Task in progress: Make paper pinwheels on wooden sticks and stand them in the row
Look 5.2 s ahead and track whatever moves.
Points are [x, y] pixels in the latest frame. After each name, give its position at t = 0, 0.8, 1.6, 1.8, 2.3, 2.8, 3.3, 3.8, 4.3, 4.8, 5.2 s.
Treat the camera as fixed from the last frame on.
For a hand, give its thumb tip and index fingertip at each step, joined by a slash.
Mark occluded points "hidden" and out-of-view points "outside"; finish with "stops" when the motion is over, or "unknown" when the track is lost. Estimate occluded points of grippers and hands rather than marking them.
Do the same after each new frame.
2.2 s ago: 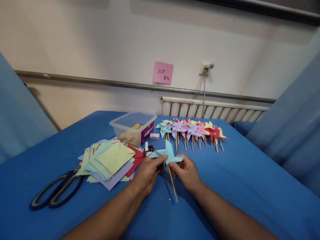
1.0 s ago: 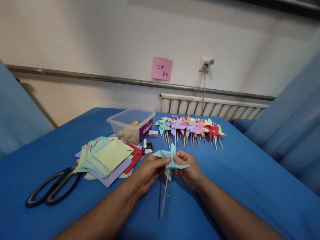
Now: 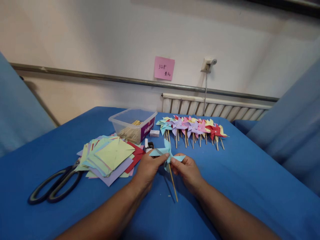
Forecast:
right hand: [171, 159]/[172, 164] [173, 158]/[172, 160] [168, 165]/[176, 159] [170, 163]/[177, 155] [175, 158]/[180, 148] [173, 157]/[176, 155] [176, 157]/[179, 152] [176, 161]/[175, 155] [172, 163]/[168, 161] [173, 164]/[170, 160] [172, 164]/[170, 162]

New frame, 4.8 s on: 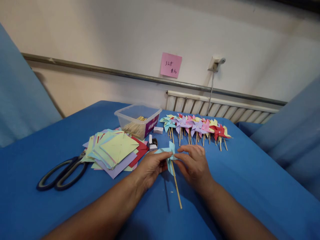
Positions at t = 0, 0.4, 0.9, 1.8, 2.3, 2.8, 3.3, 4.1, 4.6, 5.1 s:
right hand: [177, 160]/[175, 156] [176, 160]/[175, 158] [177, 160]/[175, 160] [178, 160]/[177, 161] [179, 158]/[177, 154] [179, 158]/[178, 157] [181, 160]/[178, 161] [182, 158]/[182, 153] [180, 160]/[181, 156] [184, 157]/[182, 154]

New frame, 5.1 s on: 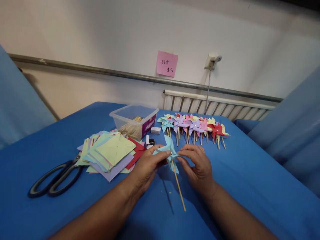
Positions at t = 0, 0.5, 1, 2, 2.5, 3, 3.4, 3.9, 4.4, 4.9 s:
light blue paper pinwheel on a wooden stick: [171, 155] [166, 149] [170, 153] [171, 154] [172, 154] [173, 154] [171, 156] [174, 164] [175, 160] [173, 155]
left hand: [172, 151]/[170, 151] [168, 147]/[167, 148] [172, 151]/[174, 151] [173, 152]/[172, 149] [175, 154]/[172, 155] [175, 155]/[172, 155] [175, 154]/[176, 152] [179, 162]/[179, 161] [178, 159]/[177, 161] [176, 156]/[175, 158]
right hand: [181, 158]/[179, 155] [181, 157]/[184, 155] [177, 160]/[178, 159] [179, 155]/[178, 152] [176, 157]/[176, 158] [176, 157]/[176, 159] [185, 152]/[184, 145] [179, 160]/[181, 164] [180, 157]/[181, 153] [175, 158]/[180, 161]

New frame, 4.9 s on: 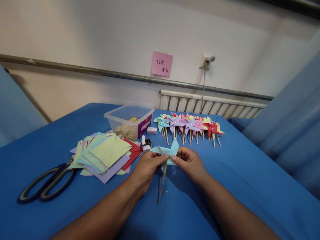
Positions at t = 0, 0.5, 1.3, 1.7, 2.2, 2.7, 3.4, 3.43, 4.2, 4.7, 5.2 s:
light blue paper pinwheel on a wooden stick: [169, 155] [169, 155] [171, 159] [169, 156] [173, 164] [172, 163] [169, 156] [169, 156] [170, 156] stops
left hand: [172, 155]/[171, 157] [172, 155]/[171, 158] [174, 157]/[174, 160] [172, 155]/[173, 153] [177, 161]/[176, 163] [176, 161]/[177, 160] [172, 156]/[171, 160] [172, 156]/[171, 160] [174, 156]/[173, 159] stops
right hand: [171, 158]/[176, 160] [172, 157]/[177, 160] [176, 154]/[178, 159] [178, 156]/[179, 144] [179, 168]/[177, 164] [179, 165]/[178, 157] [171, 160]/[177, 166] [171, 160]/[177, 166] [173, 158]/[174, 163] [173, 158]/[174, 164] [181, 150]/[179, 145]

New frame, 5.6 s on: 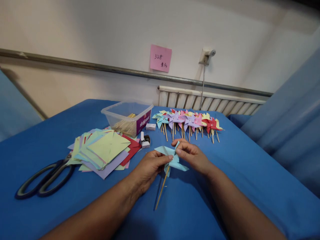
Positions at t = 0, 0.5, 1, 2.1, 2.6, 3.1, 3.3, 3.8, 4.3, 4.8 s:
light blue paper pinwheel on a wooden stick: [171, 159] [172, 160] [173, 160] [162, 145] [165, 142] [165, 142] [163, 144] [163, 144] [165, 142] [165, 146]
left hand: [175, 156]/[175, 160] [176, 157]/[177, 160] [176, 156]/[176, 160] [161, 142]/[160, 148] [163, 144]/[161, 143] [167, 147]/[161, 144] [165, 145]/[163, 149] [163, 145]/[163, 151] [165, 149]/[161, 144] [163, 149]/[162, 143]
right hand: [176, 151]/[178, 157] [176, 152]/[178, 160] [176, 153]/[179, 154] [160, 163]/[161, 169] [164, 158]/[165, 164] [162, 159]/[166, 164] [161, 161]/[164, 165] [160, 161]/[164, 166] [161, 158]/[165, 165] [156, 163]/[158, 169]

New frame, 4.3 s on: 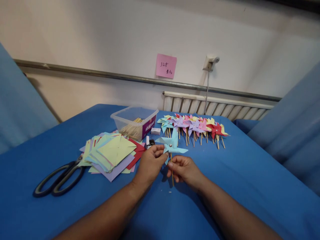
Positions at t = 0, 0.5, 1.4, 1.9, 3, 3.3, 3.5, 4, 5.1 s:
left hand: [171, 153]/[167, 148] [168, 153]/[168, 147] [171, 151]/[169, 159] [171, 151]/[167, 162] [166, 144]/[169, 157] [169, 147]/[168, 158] [172, 150]/[167, 162] [170, 150]/[167, 163] [173, 156]/[171, 153]
right hand: [166, 162]/[170, 169] [162, 167]/[163, 173] [163, 164]/[163, 171] [163, 165]/[164, 171] [165, 163]/[166, 169] [165, 163]/[168, 170] [164, 164]/[167, 171] [163, 165]/[165, 173] [168, 158]/[168, 169]

